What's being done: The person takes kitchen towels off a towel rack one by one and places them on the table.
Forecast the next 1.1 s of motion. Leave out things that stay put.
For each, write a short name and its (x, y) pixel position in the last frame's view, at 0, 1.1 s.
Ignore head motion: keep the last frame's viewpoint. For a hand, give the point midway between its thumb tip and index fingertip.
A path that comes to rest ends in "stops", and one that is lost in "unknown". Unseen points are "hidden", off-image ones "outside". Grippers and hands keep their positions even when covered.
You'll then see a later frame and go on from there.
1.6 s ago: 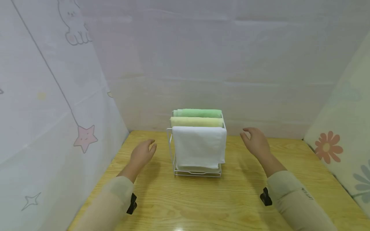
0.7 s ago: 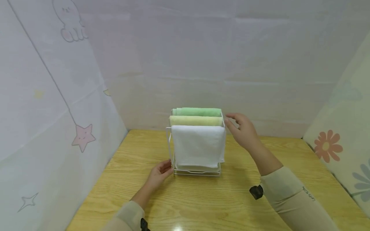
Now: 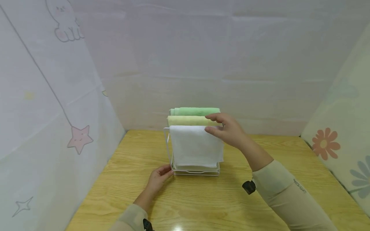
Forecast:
right hand: (201, 124) (191, 129)

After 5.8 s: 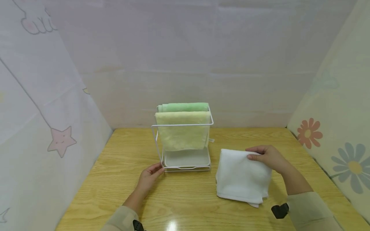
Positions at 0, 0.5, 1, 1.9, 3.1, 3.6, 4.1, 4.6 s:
white towel: (243, 176) (241, 174) (238, 176) (239, 177) (246, 166) (260, 160) stops
right hand: (241, 153) (236, 151) (233, 155) (231, 158) (228, 173) (244, 166) (242, 162) (234, 170)

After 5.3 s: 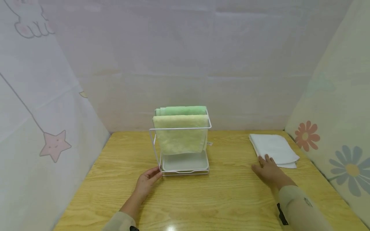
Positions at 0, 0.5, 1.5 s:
right hand: (251, 161) (252, 159) (198, 109)

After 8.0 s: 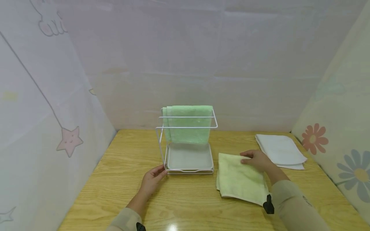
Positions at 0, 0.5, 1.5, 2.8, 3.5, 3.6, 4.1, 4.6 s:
yellow towel: (242, 178) (242, 179) (242, 177) (242, 151) (242, 147) stops
right hand: (235, 158) (235, 158) (222, 181) (225, 157) (225, 153) (225, 153) (225, 154) (226, 151)

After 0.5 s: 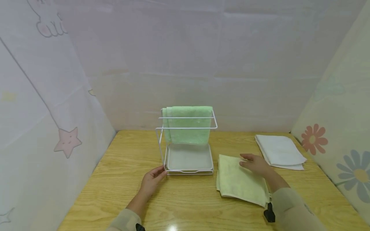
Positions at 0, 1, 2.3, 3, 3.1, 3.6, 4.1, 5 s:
yellow towel: (242, 180) (242, 178) (241, 152) (242, 148) (242, 148) (242, 148) (240, 147) (233, 147)
right hand: (235, 158) (222, 182) (225, 158) (225, 154) (225, 153) (225, 154) (225, 151) (203, 103)

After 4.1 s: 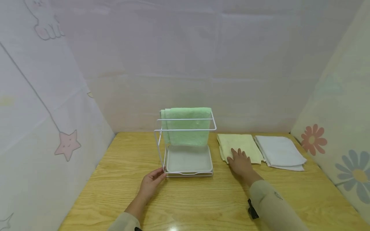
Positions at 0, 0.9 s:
yellow towel: (239, 148) (231, 148)
right hand: (225, 152) (202, 104)

